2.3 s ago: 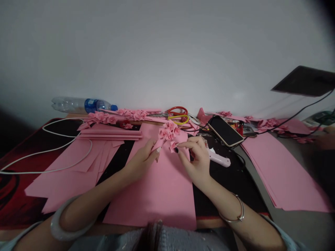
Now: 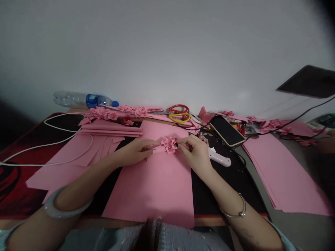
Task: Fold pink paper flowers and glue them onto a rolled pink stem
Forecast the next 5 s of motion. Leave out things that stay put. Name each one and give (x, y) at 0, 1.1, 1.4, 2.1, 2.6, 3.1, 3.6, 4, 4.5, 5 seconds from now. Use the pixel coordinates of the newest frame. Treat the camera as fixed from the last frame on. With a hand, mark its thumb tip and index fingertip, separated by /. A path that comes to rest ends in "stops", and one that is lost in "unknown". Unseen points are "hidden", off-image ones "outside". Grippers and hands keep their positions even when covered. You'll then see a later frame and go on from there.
rolled pink paper stem with flowers: (165, 146) (157, 124) (153, 124) (166, 135) stops
small pink paper flower: (174, 146) (170, 152) stops
pale pink hot glue gun: (215, 156) (205, 150) (206, 146) (197, 146) stops
left hand: (155, 151)/(161, 148) (155, 137)/(152, 140) (154, 136)/(152, 140) (167, 151)/(163, 153) stops
right hand: (181, 144)/(177, 143) (214, 159)/(210, 147) (214, 155)/(209, 147) (189, 153)/(186, 149) (190, 152)/(188, 149) (189, 151)/(188, 151) (189, 151)/(187, 147) (189, 151)/(187, 151) (189, 151)/(188, 151) (189, 152)/(189, 154)

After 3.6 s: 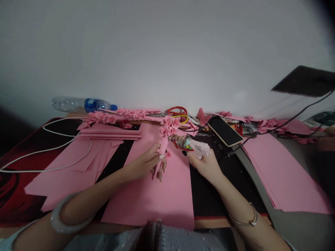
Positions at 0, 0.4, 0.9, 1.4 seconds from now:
right hand: (187, 153)/(185, 149) (187, 153)/(186, 152) (187, 153)/(186, 152) (188, 153)/(188, 155)

